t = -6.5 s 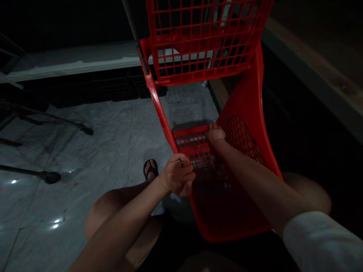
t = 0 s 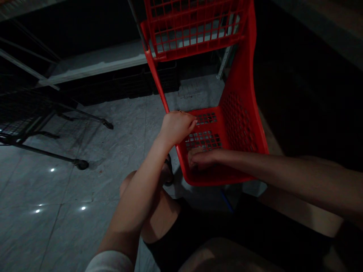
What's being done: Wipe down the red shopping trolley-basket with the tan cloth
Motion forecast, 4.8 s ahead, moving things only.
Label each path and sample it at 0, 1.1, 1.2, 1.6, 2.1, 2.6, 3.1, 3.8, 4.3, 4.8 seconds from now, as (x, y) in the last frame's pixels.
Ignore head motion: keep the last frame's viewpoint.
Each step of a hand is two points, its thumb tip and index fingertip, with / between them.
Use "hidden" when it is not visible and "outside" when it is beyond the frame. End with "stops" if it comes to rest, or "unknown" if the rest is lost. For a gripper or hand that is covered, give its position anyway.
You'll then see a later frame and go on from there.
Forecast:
red shopping trolley-basket: (207, 98) (195, 89) (194, 91) (191, 91) (187, 94) (191, 92) (193, 92) (199, 91) (218, 87) (211, 88)
tan cloth: hidden (225, 128) (224, 124) (228, 125) (218, 135) (222, 138) (228, 120) (215, 155) (243, 122) (235, 118)
left hand: (196, 120)/(193, 124) (179, 127)/(173, 128) (181, 127)/(176, 127) (241, 131)/(244, 126) (219, 143)/(224, 136) (222, 139)/(222, 141) (229, 112)/(229, 110) (215, 133)/(215, 138) (243, 107)/(238, 101) (226, 144)/(239, 118)

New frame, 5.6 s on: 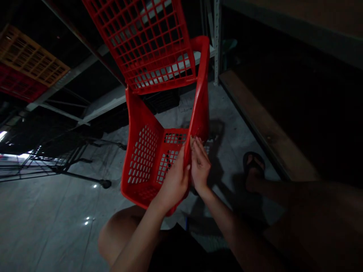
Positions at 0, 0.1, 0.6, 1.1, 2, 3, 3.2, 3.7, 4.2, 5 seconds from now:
red shopping trolley-basket: (164, 121) (164, 122) (164, 116) (165, 120) (165, 117) (167, 117) (164, 117) (161, 117) (154, 120) (155, 120)
tan cloth: (193, 140) (194, 136) (205, 107) (211, 96) (203, 133) (207, 122) (204, 122) (186, 179) (185, 164) (188, 129)
left hand: (190, 166)/(187, 143) (188, 166)/(186, 144) (187, 166)/(184, 146) (186, 167)/(183, 147) (186, 161)/(184, 141) (189, 164)/(186, 143) (187, 162)/(185, 142) (185, 153)/(180, 135) (182, 147)/(178, 131) (184, 149)/(180, 132)
right hand: (194, 150)/(193, 137) (199, 136)/(197, 121) (206, 113)/(203, 100) (213, 97)/(210, 90) (192, 136)/(190, 124) (208, 128)/(207, 118) (204, 130)/(201, 121) (185, 191)/(183, 182) (186, 163)/(182, 152) (185, 129)/(185, 122)

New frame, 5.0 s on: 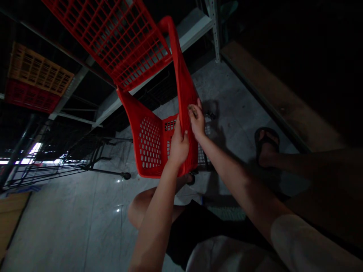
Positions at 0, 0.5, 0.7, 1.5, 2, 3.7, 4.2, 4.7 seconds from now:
red shopping trolley-basket: (158, 104) (159, 104) (163, 102) (160, 102) (158, 102) (158, 107) (152, 105) (148, 104)
tan cloth: (192, 111) (197, 153) (197, 147) (197, 122) (200, 153) (201, 168) (203, 152) (191, 155)
left hand: (189, 128)/(183, 113) (188, 129)/(181, 114) (190, 132)/(183, 116) (187, 132)/(182, 116) (188, 130)/(182, 115) (188, 120)/(186, 107) (184, 112)/(182, 102) (183, 127)/(187, 121)
right hand: (189, 111)/(188, 104) (195, 157)/(192, 147) unknown

